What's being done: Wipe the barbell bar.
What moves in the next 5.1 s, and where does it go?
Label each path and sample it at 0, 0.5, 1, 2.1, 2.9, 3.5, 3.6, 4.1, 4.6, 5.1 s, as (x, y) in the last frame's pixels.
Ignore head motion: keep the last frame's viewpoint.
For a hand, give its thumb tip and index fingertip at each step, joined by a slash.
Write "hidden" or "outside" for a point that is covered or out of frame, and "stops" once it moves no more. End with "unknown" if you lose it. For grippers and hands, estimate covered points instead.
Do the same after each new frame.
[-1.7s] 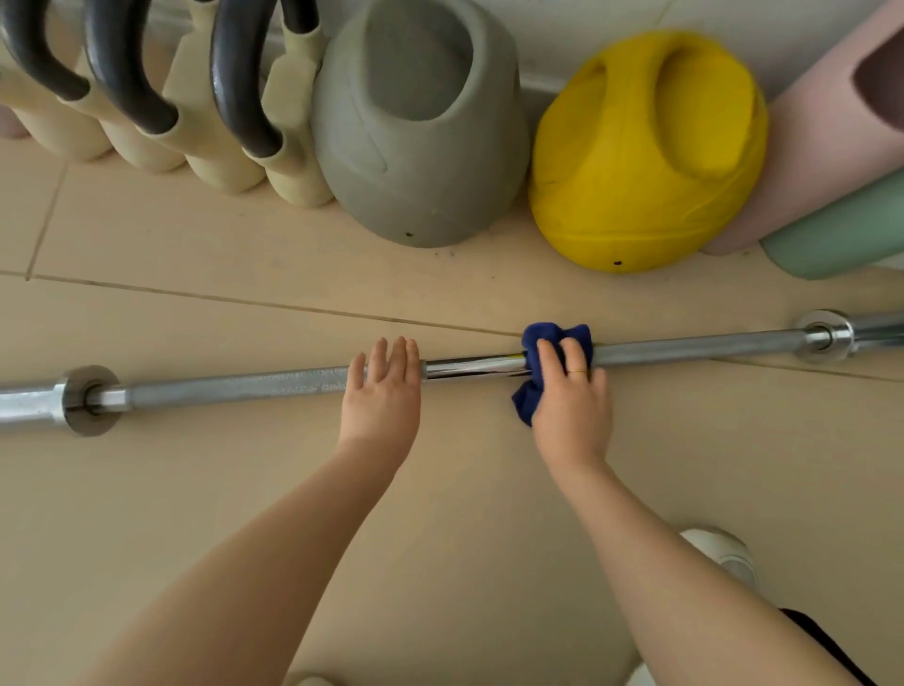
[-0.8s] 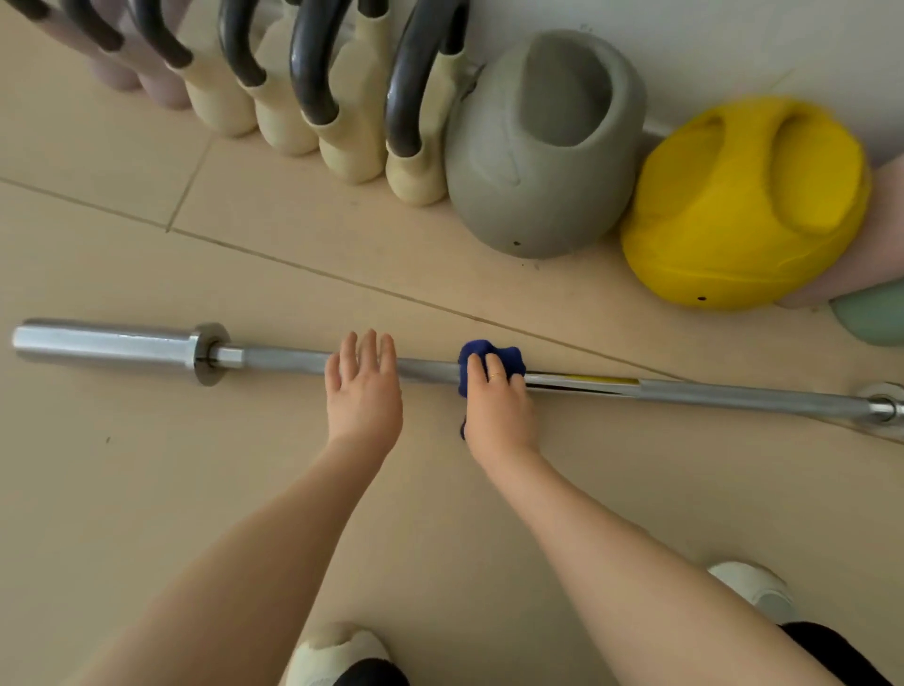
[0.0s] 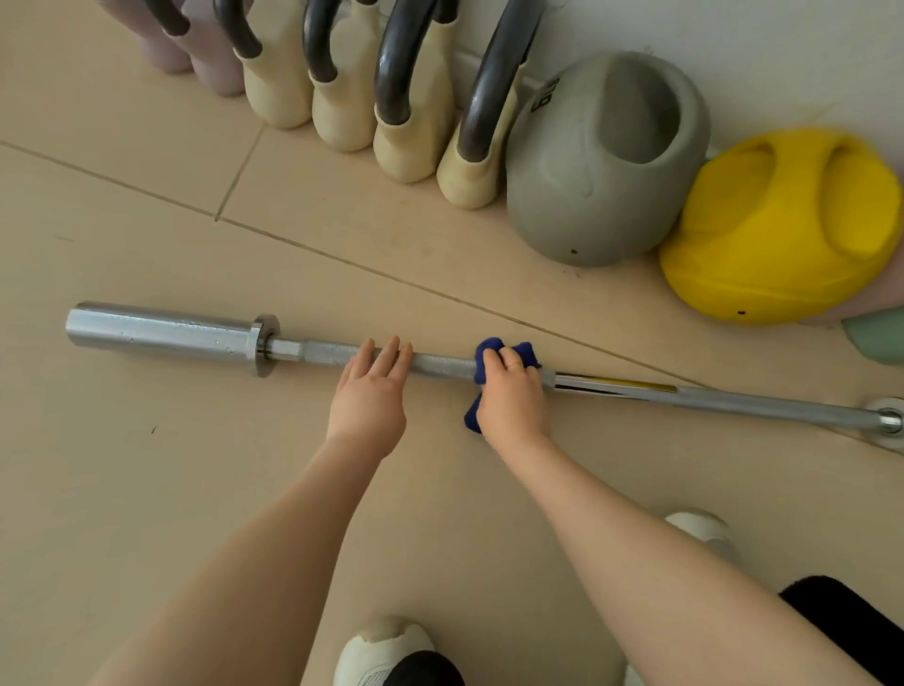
steel barbell bar: (616, 388) (617, 387) (621, 419) (615, 449) (608, 429) (582, 435) (578, 432) (583, 414) (601, 383) (613, 355)
blue cleaning cloth: (497, 376) (502, 387) (545, 425) (532, 455) (425, 416) (297, 404) (289, 400) (316, 381) (416, 366) (510, 338)
left hand: (379, 386)/(402, 326) (388, 385)/(402, 330) (401, 410)/(391, 398) (378, 471)/(387, 448) (269, 414)/(284, 357) (251, 408)/(238, 349) (251, 405)/(242, 350) (252, 392)/(239, 318) (336, 422)/(355, 363) (371, 388)/(380, 314)
right hand: (496, 388)/(488, 359) (498, 391)/(495, 357) (560, 400)/(548, 387) (534, 444)/(524, 418) (442, 407)/(436, 383) (281, 408)/(285, 377) (269, 405)/(264, 371) (337, 395)/(311, 354) (436, 416)/(419, 360) (515, 365)/(508, 323)

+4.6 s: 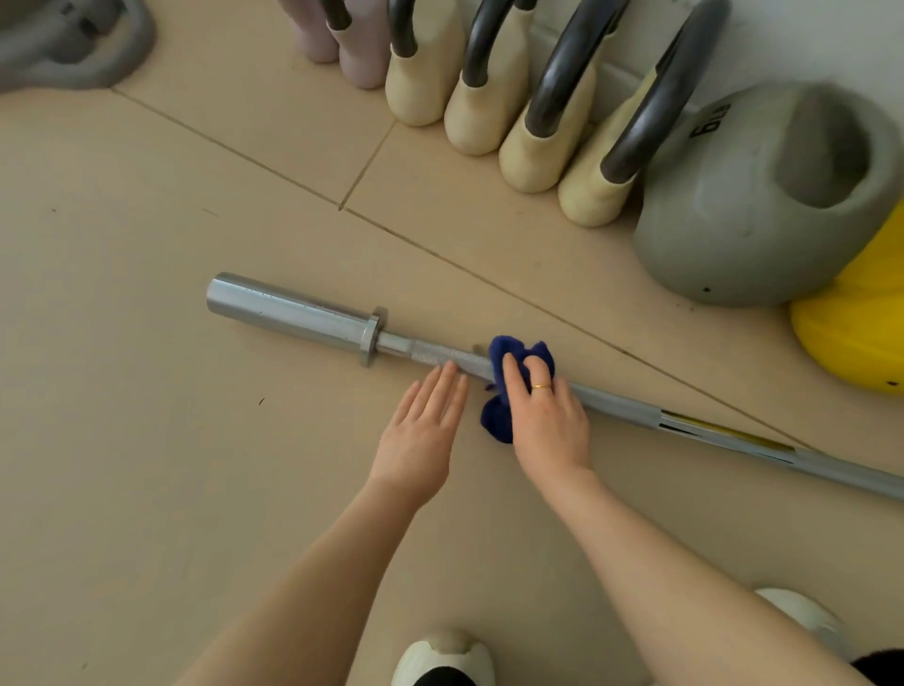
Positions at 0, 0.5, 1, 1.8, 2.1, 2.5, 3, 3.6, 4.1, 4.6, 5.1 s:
steel barbell bar: (727, 438) (743, 410) (746, 410) (743, 409) (742, 411) (748, 417) (754, 403) (701, 385) (637, 364) (627, 364) (604, 358)
blue cleaning cloth: (514, 382) (616, 368) (608, 381) (705, 414) (736, 429) (614, 366) (517, 375) (406, 313) (371, 332) (362, 333) (359, 335)
left hand: (434, 426)/(458, 370) (469, 397)/(491, 325) (472, 391)/(492, 323) (579, 406)/(614, 344) (597, 415)/(624, 360) (590, 385)/(593, 341) (406, 297)/(417, 277) (222, 265)/(229, 256) (231, 275)/(233, 279) (225, 278)/(230, 279) (221, 292)/(227, 291)
right hand: (528, 436)/(518, 377) (617, 397)/(615, 353) (613, 389)/(608, 352) (716, 408)/(700, 379) (737, 402)/(732, 389) (610, 386)/(601, 360) (511, 357)/(504, 332) (414, 297)/(409, 262) (370, 299)/(369, 280) (365, 298)/(369, 286) (369, 291)/(382, 298)

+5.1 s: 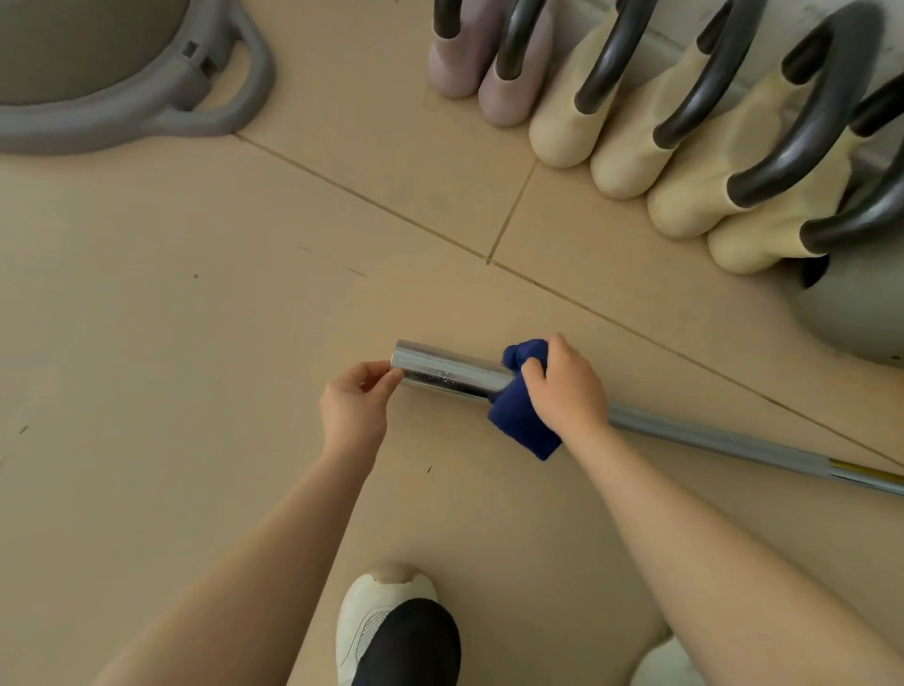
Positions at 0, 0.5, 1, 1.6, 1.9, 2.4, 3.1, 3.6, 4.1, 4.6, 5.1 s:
steel barbell bar: (893, 484) (871, 463) (869, 473) (831, 482) (833, 497) (840, 538) (862, 561) (872, 560) (900, 555) (897, 528) (845, 488)
blue cleaning cloth: (525, 402) (521, 393) (433, 359) (422, 401) (441, 415) (420, 456) (415, 467) (479, 470) (507, 455) (487, 423) (481, 384)
left hand: (395, 368)/(398, 365) (405, 339)/(403, 343) (398, 358)/(404, 360) (338, 350)/(383, 378) (352, 359)/(382, 383) (366, 387)/(382, 399) (372, 391)/(373, 390) (379, 401)/(374, 387) (392, 422)/(381, 392) (384, 406)/(389, 380) (384, 373)/(403, 361)
right hand: (538, 358)/(542, 360) (529, 370)/(543, 361) (421, 375)/(430, 345) (430, 356)/(440, 349) (450, 365)/(461, 363) (427, 408)/(437, 402) (398, 420)/(396, 417) (475, 427)/(459, 429) (536, 427)/(517, 425) (511, 422)/(505, 404) (490, 415)/(480, 370)

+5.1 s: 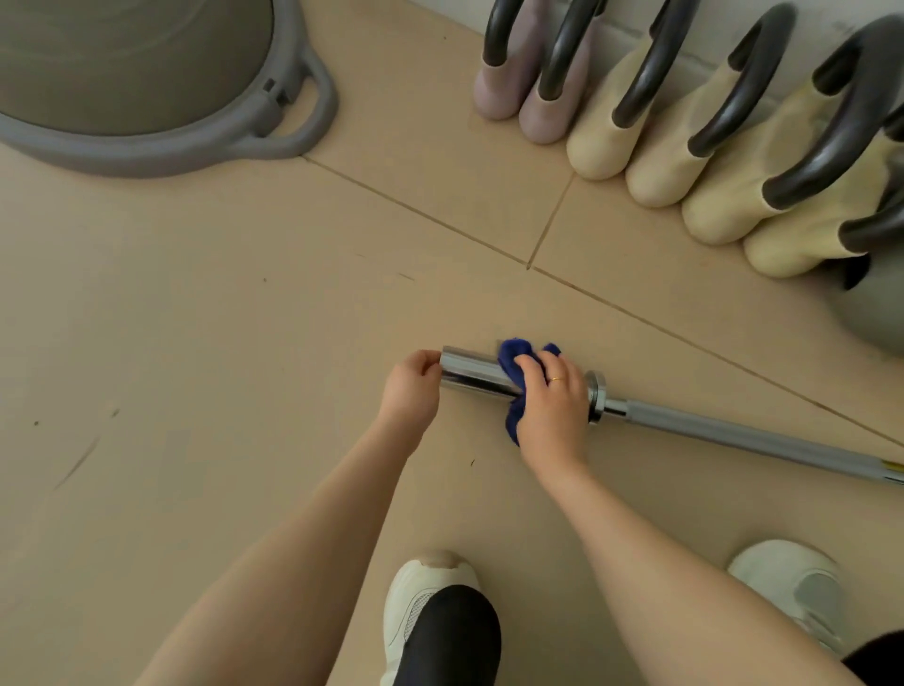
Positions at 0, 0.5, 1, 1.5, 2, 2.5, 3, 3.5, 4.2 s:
steel barbell bar: (897, 474) (889, 452) outside outside outside outside outside (899, 440) outside
blue cleaning cloth: (523, 379) (496, 357) (552, 349) (558, 364) (603, 403) (600, 397) (576, 366) (474, 347) (427, 342)
left hand: (432, 366)/(449, 356) (422, 324)/(445, 331) (457, 319)/(433, 299) (491, 371)/(488, 324) (482, 410)/(490, 369) (496, 370)/(498, 337) (440, 357)/(448, 344) (442, 355)/(446, 350) (414, 332)/(442, 340)
right hand: (531, 408)/(521, 366) (506, 400)/(497, 341) (550, 405)/(543, 359) (574, 384)/(563, 365) (635, 388)/(604, 362) (618, 374)/(599, 349) (543, 351)/(539, 336) (495, 376)/(480, 355) (453, 335)/(432, 307)

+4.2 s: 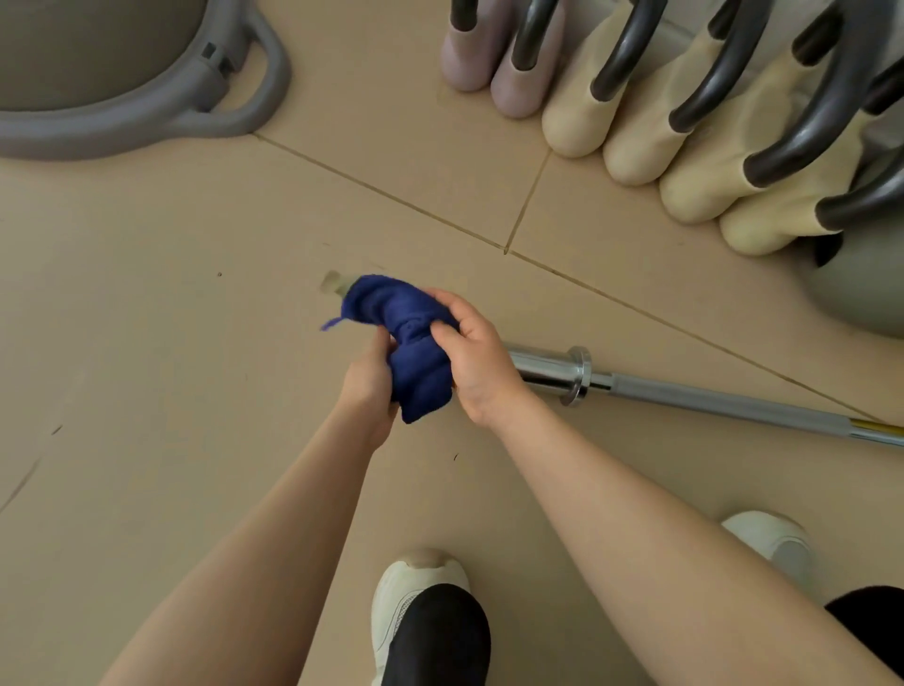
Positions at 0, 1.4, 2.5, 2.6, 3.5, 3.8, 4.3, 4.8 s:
steel barbell bar: (896, 436) outside outside outside outside outside outside outside
blue cleaning cloth: (404, 339) (654, 361) (706, 382) (667, 391) (727, 414) (804, 423) (837, 436) (877, 419)
left hand: (389, 327)/(420, 334) (585, 371)/(606, 344) (580, 376)/(603, 329) (579, 371)/(603, 328) (666, 386)/(723, 356) (679, 387)/(726, 360) (682, 382)/(710, 350) (680, 380)/(708, 348)
right hand: (432, 331)/(408, 301) (621, 386)/(622, 358) (700, 400)/(704, 373) (652, 401)/(652, 367) (719, 411)/(719, 378) (803, 410)/(806, 388) (850, 418)/(850, 397) (888, 421)/outside

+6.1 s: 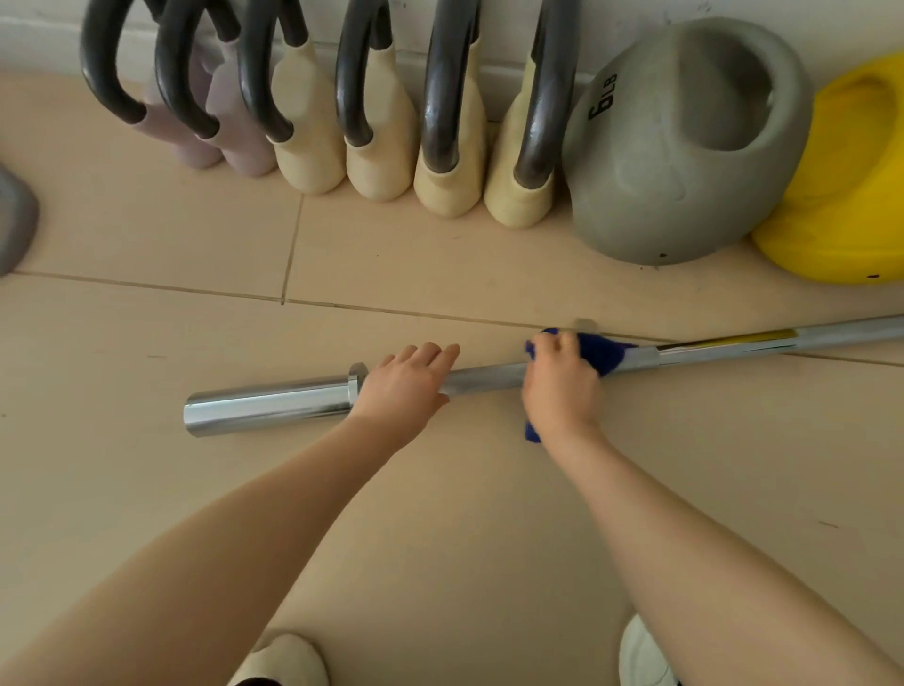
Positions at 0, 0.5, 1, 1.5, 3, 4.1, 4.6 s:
steel barbell bar: (727, 347) (716, 369) (701, 358) (700, 349) (708, 321) (717, 311) (728, 313)
blue cleaning cloth: (571, 366) (475, 387) (461, 376) (439, 374) (455, 337) (551, 321) (623, 330)
left hand: (449, 377)/(456, 326) (390, 441)/(375, 375) (387, 409)/(377, 350) (353, 457)/(354, 383) (348, 408)/(362, 363) (410, 367)/(428, 333) (425, 376)/(464, 310)
right hand: (536, 355)/(538, 347) (447, 433)/(442, 409) (433, 434)/(424, 398) (411, 416)/(400, 383) (428, 378)/(414, 343) (553, 338)/(537, 314) (639, 351)/(616, 313)

